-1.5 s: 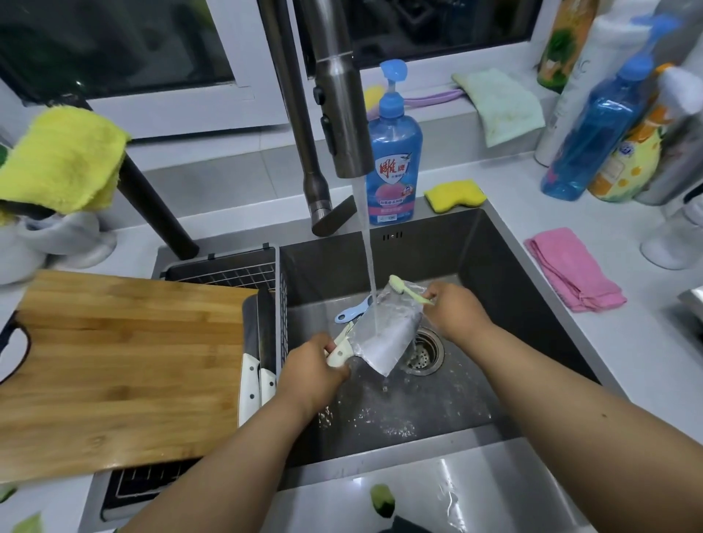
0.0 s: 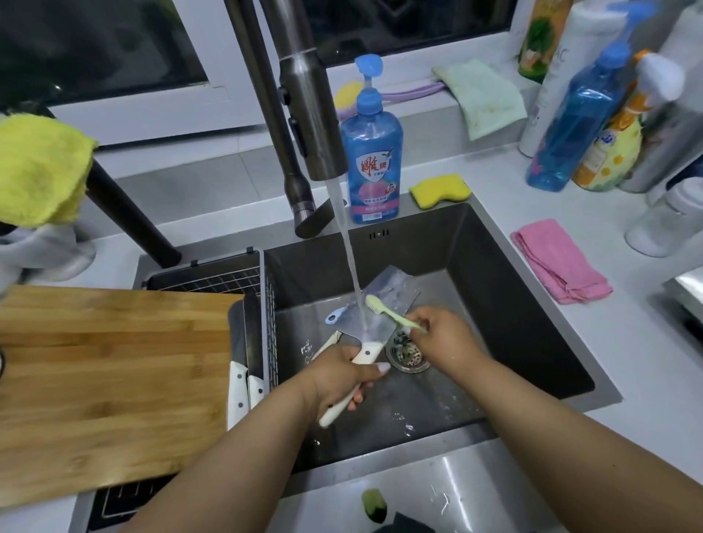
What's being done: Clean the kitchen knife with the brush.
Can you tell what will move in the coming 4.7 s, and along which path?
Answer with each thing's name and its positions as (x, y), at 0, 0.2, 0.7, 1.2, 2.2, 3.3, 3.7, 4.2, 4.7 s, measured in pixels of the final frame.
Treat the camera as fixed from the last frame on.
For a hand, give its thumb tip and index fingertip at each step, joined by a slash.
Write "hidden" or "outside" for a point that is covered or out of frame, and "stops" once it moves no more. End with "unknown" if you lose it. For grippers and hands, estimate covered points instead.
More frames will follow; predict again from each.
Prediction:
white-handled cleaver: (373, 334) (374, 331) (370, 329) (364, 327) (365, 340) (353, 334) (345, 334) (315, 321) (242, 320)
light green toothbrush: (411, 324) (387, 339) (416, 321) (412, 321) (381, 333) (373, 344) (421, 311) (388, 324) (361, 320)
left hand: (388, 368)/(375, 368) (386, 373)/(374, 369) (384, 366)/(373, 364) (376, 366)/(363, 365) (369, 385)/(358, 383) (352, 380)/(345, 380) (346, 367)/(342, 377) (324, 353)/(322, 356) (237, 358)/(237, 368)
right hand: (407, 329)/(404, 327) (391, 343)/(386, 344) (416, 326)/(415, 328) (413, 328)/(413, 328) (389, 337)/(389, 339) (378, 350)/(379, 353) (423, 316)/(422, 318) (386, 326)/(388, 330) (366, 324)/(364, 327)

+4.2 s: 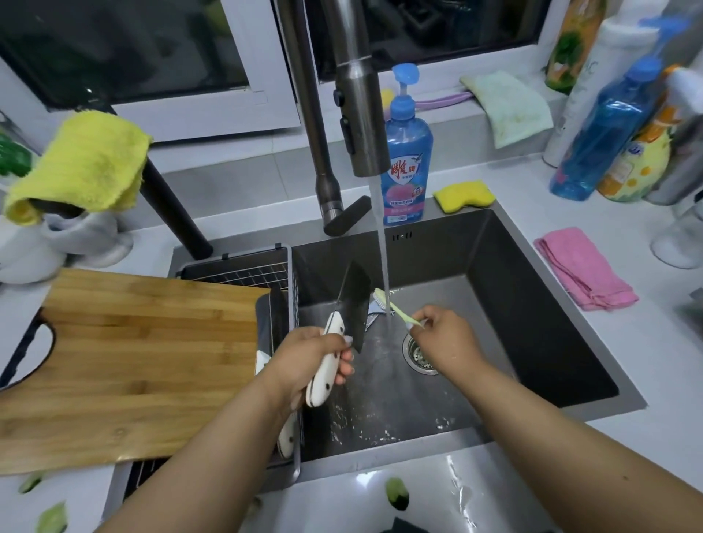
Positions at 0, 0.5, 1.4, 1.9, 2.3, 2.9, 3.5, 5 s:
white-handled cleaver: (342, 314) (274, 309) (259, 351) (270, 342) stops
light green toothbrush: (411, 321) (385, 317) (385, 331) (403, 327) (405, 322) (409, 326) (426, 357) (431, 330)
small cream-handled paring knife: (371, 320) (371, 320) (371, 320) (371, 320) (370, 331) (368, 341) (387, 351) (377, 332)
left hand: (351, 344)/(348, 348) (272, 343)/(273, 352) (253, 373)/(260, 381) (330, 314)/(333, 314) (377, 334)/(375, 340) (363, 355)/(353, 350) (386, 363)/(376, 358) (366, 338)/(376, 347)
right hand: (409, 324)/(411, 328) (390, 321)/(388, 323) (389, 335)/(391, 341) (406, 332)/(410, 336) (409, 326)/(409, 326) (416, 331)/(414, 330) (429, 361)/(426, 361) (433, 337)/(431, 335)

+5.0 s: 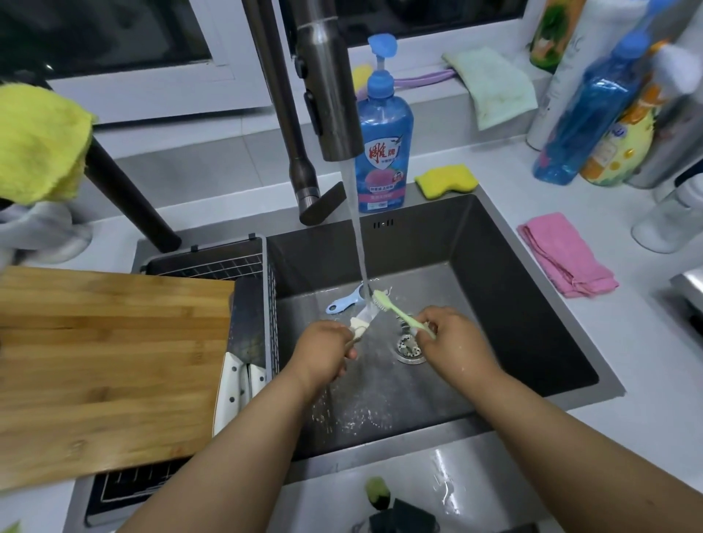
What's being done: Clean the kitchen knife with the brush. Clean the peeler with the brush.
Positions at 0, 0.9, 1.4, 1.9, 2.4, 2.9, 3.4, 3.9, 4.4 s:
light green toothbrush: (414, 322) (402, 332) (413, 316) (367, 321) (364, 324) (393, 314) (398, 304) (407, 306) (410, 337)
small cream-handled paring knife: (358, 326) (354, 326) (340, 328) (242, 321) (220, 349) stops
light blue peeler: (349, 300) (349, 300) (349, 300) (349, 300) (349, 300) (349, 300) (360, 295) (380, 335) (369, 344)
left hand: (347, 332)/(357, 342) (339, 337)/(354, 347) (324, 339)/(339, 352) (243, 339)/(235, 332) (191, 347)/(182, 336) (327, 297)/(330, 291) (359, 302)/(359, 299) (384, 354)/(378, 344) (375, 353)/(373, 346)
right hand: (416, 329)/(414, 328) (405, 337)/(403, 335) (418, 321)/(419, 318) (371, 325)/(371, 322) (368, 329)/(368, 331) (397, 317)/(401, 319) (406, 307)/(405, 303) (416, 311)/(414, 307) (416, 345)/(413, 343)

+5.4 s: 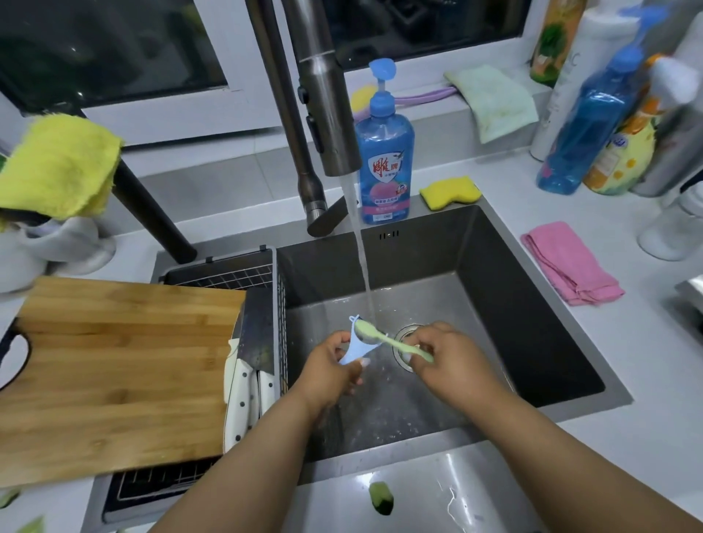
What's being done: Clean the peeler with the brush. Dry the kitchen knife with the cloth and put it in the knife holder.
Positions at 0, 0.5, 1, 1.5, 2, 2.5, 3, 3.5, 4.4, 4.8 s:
light green toothbrush: (402, 346) (384, 358) (404, 330) (400, 335) (391, 330) (374, 355) (420, 331) (401, 335) (365, 321) (356, 318)
light blue peeler: (358, 346) (353, 330) (344, 337) (346, 337) (348, 341) (344, 338) (365, 330) (366, 328) (243, 315) (219, 346)
left hand: (366, 360)/(363, 343) (358, 363)/(365, 333) (345, 333)/(354, 343) (347, 332)/(354, 328) (345, 336)/(360, 335) (325, 321)/(358, 331) (350, 311)/(386, 328) (357, 308)/(386, 325) (253, 323)/(249, 318) (212, 363)/(212, 357)
right hand: (408, 357)/(405, 352) (393, 366)/(389, 362) (411, 340)/(410, 335) (407, 346)/(407, 335) (398, 343)/(394, 331) (386, 364)/(384, 366) (426, 343)/(427, 341) (410, 345)/(408, 341) (372, 326)/(373, 327) (363, 323)/(366, 328)

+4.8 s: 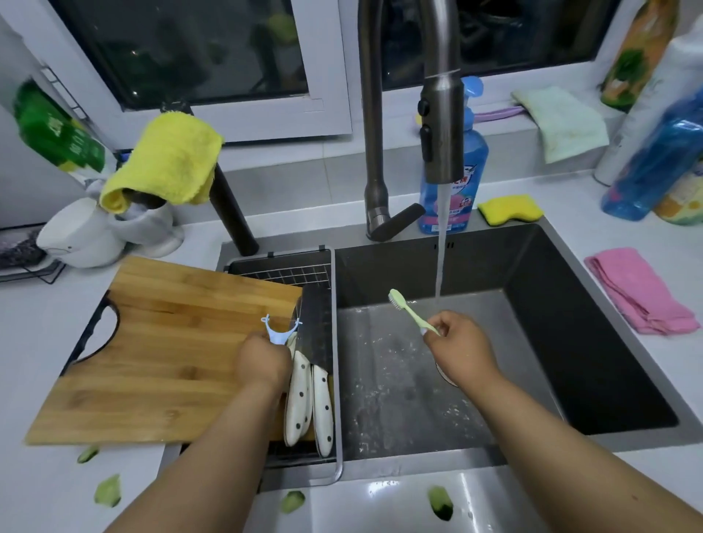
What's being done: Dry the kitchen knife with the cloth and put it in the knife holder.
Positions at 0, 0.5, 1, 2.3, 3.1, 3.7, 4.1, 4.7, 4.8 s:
light green toothbrush: (422, 322) (460, 328) (489, 306) (594, 229) stops
yellow cloth: (166, 159) (166, 159) (166, 159) (166, 159) (166, 159) (166, 159) (166, 159) (210, 180) (288, 234)
left hand: (274, 351)/(272, 345) (382, 295)/(392, 279) (424, 233)/(429, 224) (463, 285)/(470, 281) (463, 292)/(459, 286) (387, 276)/(362, 270) (222, 178)/(214, 210) (242, 190)/(234, 200) (293, 222)/(278, 217)
right hand: (424, 328)/(427, 334) (472, 345)/(463, 330) (500, 323)/(495, 302) (601, 246)/(602, 236) (498, 266)/(498, 258) (405, 308)/(409, 279) (346, 292)/(353, 272) (323, 208)/(327, 213) (337, 183)/(312, 204)

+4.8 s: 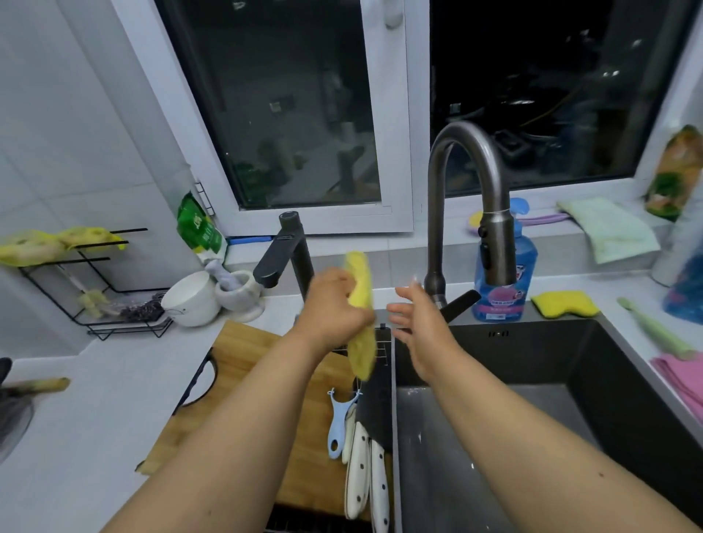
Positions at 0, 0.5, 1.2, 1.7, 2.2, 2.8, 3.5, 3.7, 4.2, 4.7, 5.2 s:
white-handled cleaver: (369, 414) (369, 414) (370, 410) (361, 388) (328, 346) (284, 397) (312, 356) (307, 382) (318, 377) (329, 373) (306, 349)
yellow cloth: (359, 313) (420, 361) (440, 380) (434, 375) (346, 360) (405, 327) (408, 323) (364, 334) (399, 316) (417, 327) (356, 353)
left hand: (375, 307)/(363, 302) (350, 323)/(361, 338) (359, 439)/(355, 455) (342, 408)/(350, 428) (302, 387)/(306, 414) (272, 412)/(277, 436) (307, 379)/(319, 393) (318, 376)/(314, 401) unknown
right hand: (410, 279)/(387, 293) (447, 361)/(427, 345) (475, 348)/(453, 351) (458, 342)/(440, 348) (322, 362)/(312, 344) (374, 323)/(399, 306) (392, 318)/(377, 312) (330, 335)/(331, 310) (373, 316)/(389, 292) (405, 306)/(408, 312) (350, 344)/(343, 348)

